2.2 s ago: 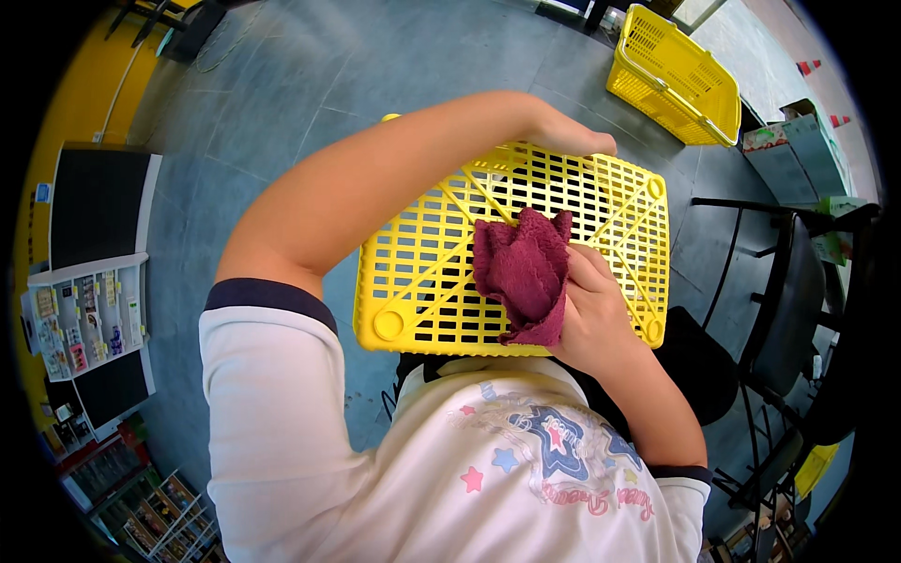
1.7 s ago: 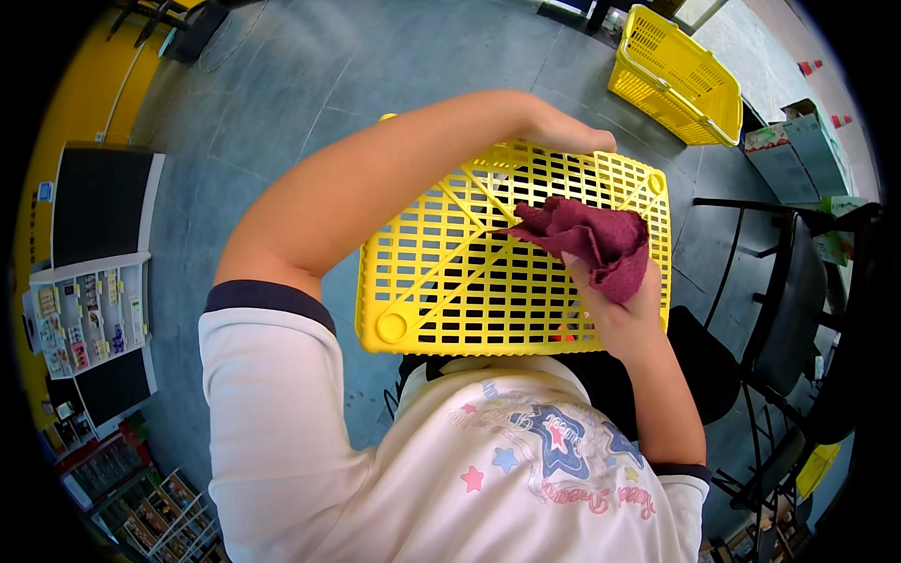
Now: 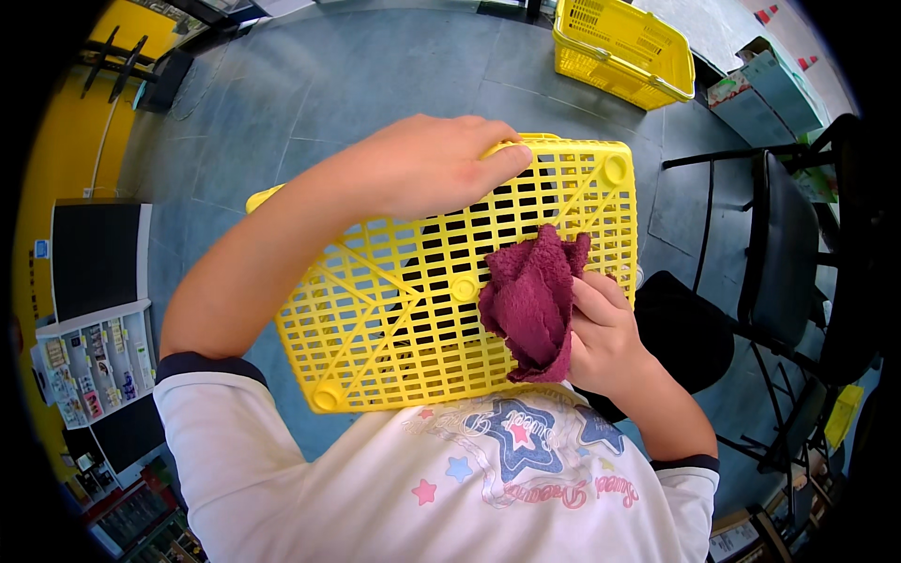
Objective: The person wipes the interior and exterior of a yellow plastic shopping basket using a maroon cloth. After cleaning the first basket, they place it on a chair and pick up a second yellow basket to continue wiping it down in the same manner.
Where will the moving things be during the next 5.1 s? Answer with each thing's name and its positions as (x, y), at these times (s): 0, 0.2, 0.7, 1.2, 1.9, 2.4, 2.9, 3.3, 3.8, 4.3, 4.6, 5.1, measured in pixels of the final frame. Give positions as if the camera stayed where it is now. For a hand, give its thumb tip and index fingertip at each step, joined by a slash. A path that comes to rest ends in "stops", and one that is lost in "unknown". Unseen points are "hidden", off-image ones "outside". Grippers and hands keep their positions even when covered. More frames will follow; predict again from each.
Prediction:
yellow plastic shopping basket: (462, 281) (462, 281) (458, 279) (460, 279) (455, 276) (460, 275) (455, 274) (456, 273) (451, 266) (469, 258) stops
maroon cloth: (534, 300) (556, 275) (562, 261) (533, 289) (557, 315) (558, 312) (626, 278) (542, 273) (596, 302) (654, 331) (658, 333) (612, 343)
left hand: (519, 155)/(504, 148) (518, 154)/(505, 146) (517, 153)/(502, 149) (519, 151)/(505, 150) (510, 149)/(498, 149) (514, 150)/(503, 150) (509, 147)/(499, 149) (509, 148)/(499, 148) (489, 138)/(485, 142) (489, 135)/(481, 136) stops
right hand: (546, 324)/(535, 298) (548, 316)/(540, 285) (543, 315)/(544, 277) (534, 325)/(528, 294) (549, 350)/(549, 320) (556, 345)/(550, 322) (596, 312)/(596, 275) (530, 314)/(526, 276) (584, 334)/(596, 289) (683, 317)/(672, 300) (614, 345)/(637, 318) (587, 368)/(602, 342)

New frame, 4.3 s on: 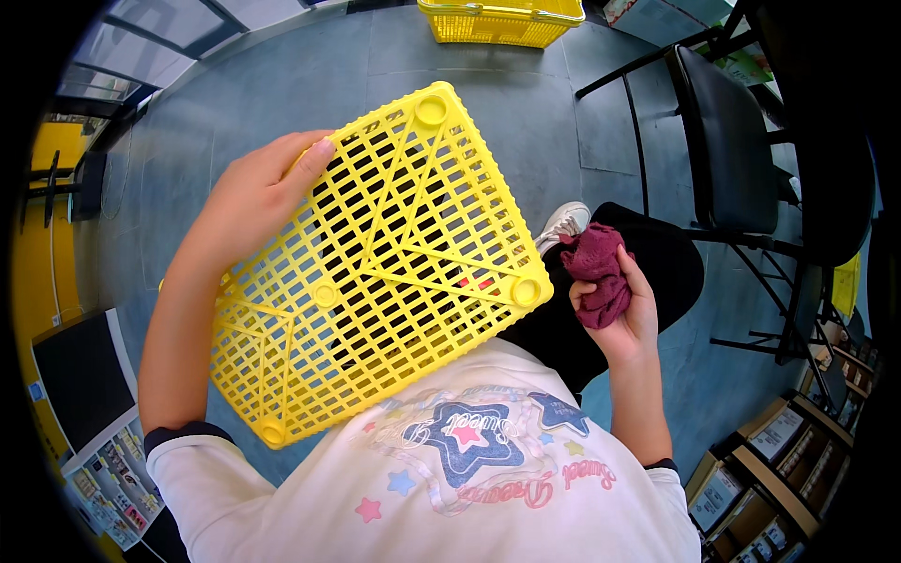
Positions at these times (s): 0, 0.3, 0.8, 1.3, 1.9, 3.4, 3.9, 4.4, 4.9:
maroon cloth: (598, 273) (596, 277) (551, 302) (547, 305) (533, 299) (624, 274) (559, 297) (598, 304) (600, 295)
right hand: (626, 249)/(610, 233) (550, 305)/(565, 269) (534, 336)/(539, 306) (538, 332)/(543, 302) (517, 344)/(524, 308) (604, 300)/(623, 266) (541, 333)/(546, 303) (587, 322)/(593, 286) (546, 327)/(569, 289)

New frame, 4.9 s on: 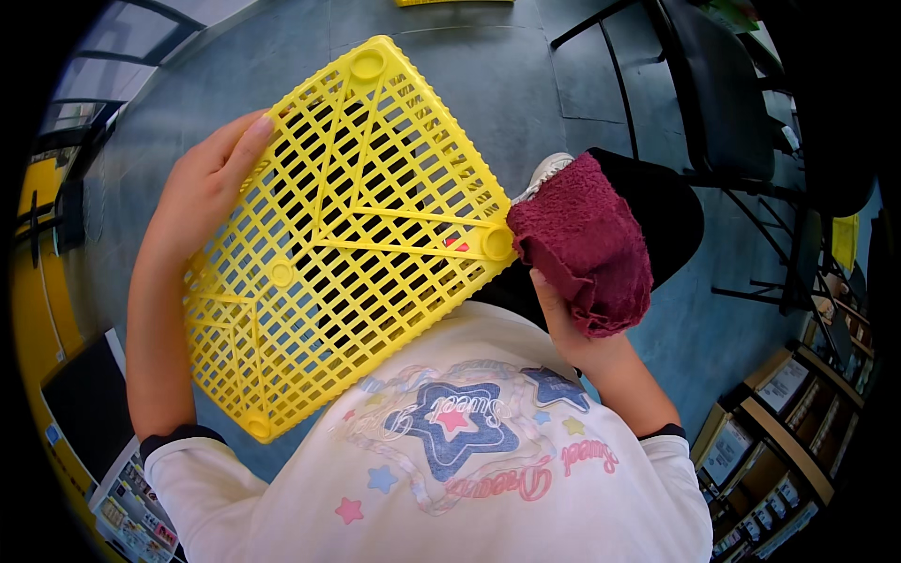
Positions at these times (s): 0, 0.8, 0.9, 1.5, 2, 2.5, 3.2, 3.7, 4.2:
maroon cloth: (587, 243) (533, 261) (540, 260) (514, 259) (516, 248) (501, 257) (535, 214) (594, 201) (585, 211)
right hand: (529, 284)/(550, 239) (508, 286)/(514, 251) (510, 289)/(518, 259) (513, 292)/(508, 249) (522, 284)/(508, 242) (516, 286)/(513, 254) (529, 234)/(520, 200) (609, 193)/(600, 165) (565, 237)/(567, 198)

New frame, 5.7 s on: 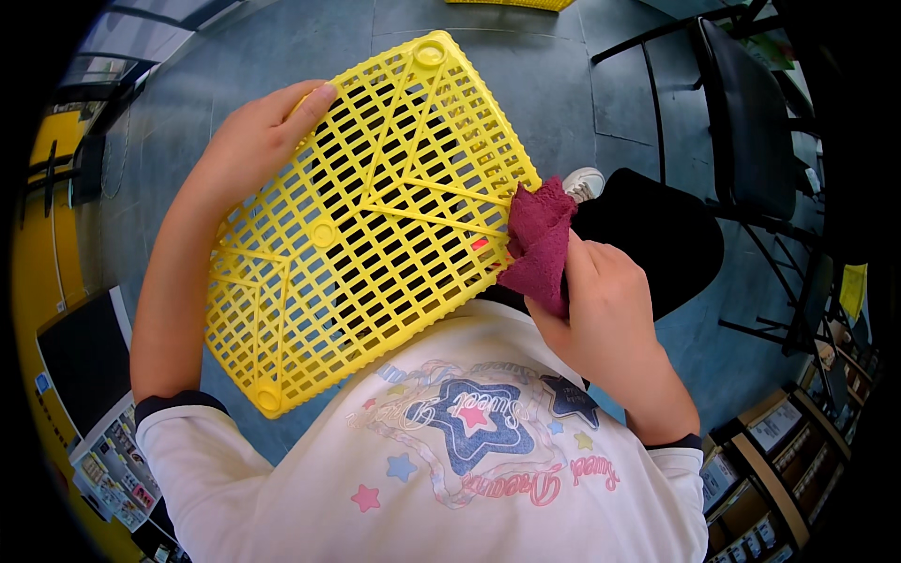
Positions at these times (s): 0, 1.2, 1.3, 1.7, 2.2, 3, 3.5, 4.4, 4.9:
yellow plastic shopping basket: (356, 218) (356, 221) (355, 221) (353, 220) (350, 219) (350, 219) (346, 217) (352, 181) (348, 189)
maroon cloth: (539, 242) (550, 236) (542, 233) (530, 246) (550, 236) (574, 209) (537, 222) outside (488, 39)
right hand: (537, 290)/(548, 238) (544, 272)/(552, 254) (543, 274)/(559, 257) (550, 300)/(553, 236) (553, 272)/(545, 244) (559, 235)/(567, 200) (537, 268)/(542, 233) (478, 36)/(493, 1) (467, 104)/(472, 46)

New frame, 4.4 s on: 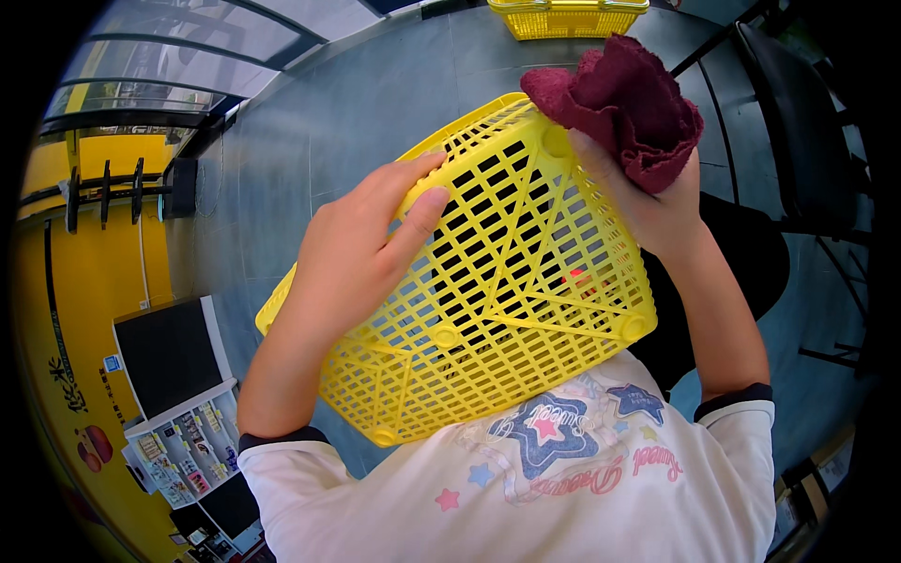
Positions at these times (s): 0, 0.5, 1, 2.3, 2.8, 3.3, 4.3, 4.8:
maroon cloth: (624, 108) (585, 153) (568, 138) (608, 141) (594, 138) (585, 130) (604, 141) (608, 142)
right hand: (576, 153)/(586, 110) (568, 215)/(571, 165) (568, 202)/(566, 165) (576, 181)/(581, 147) (569, 174)/(573, 135) (572, 170)/(568, 134) (588, 182)/(590, 142) (588, 180)/(590, 142)

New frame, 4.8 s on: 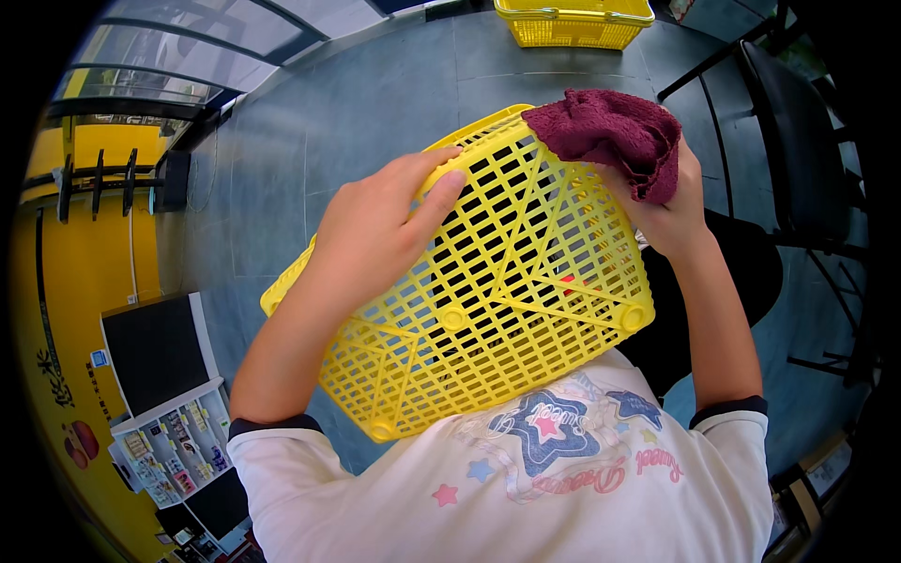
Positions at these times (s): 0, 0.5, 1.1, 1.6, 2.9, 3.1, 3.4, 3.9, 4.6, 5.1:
maroon cloth: (611, 135) (609, 134) (589, 126) (658, 133) (640, 136) (579, 136) (580, 155) (577, 143) (672, 114) (618, 136)
right hand: (592, 170)/(594, 134) (593, 170)/(597, 132) (577, 166)/(575, 128) (676, 117)/(655, 104) (598, 170)/(604, 140) (571, 175)/(571, 146) (580, 203)/(574, 175) (577, 198)/(572, 165) (675, 98)/(660, 78) (616, 153)/(614, 136)

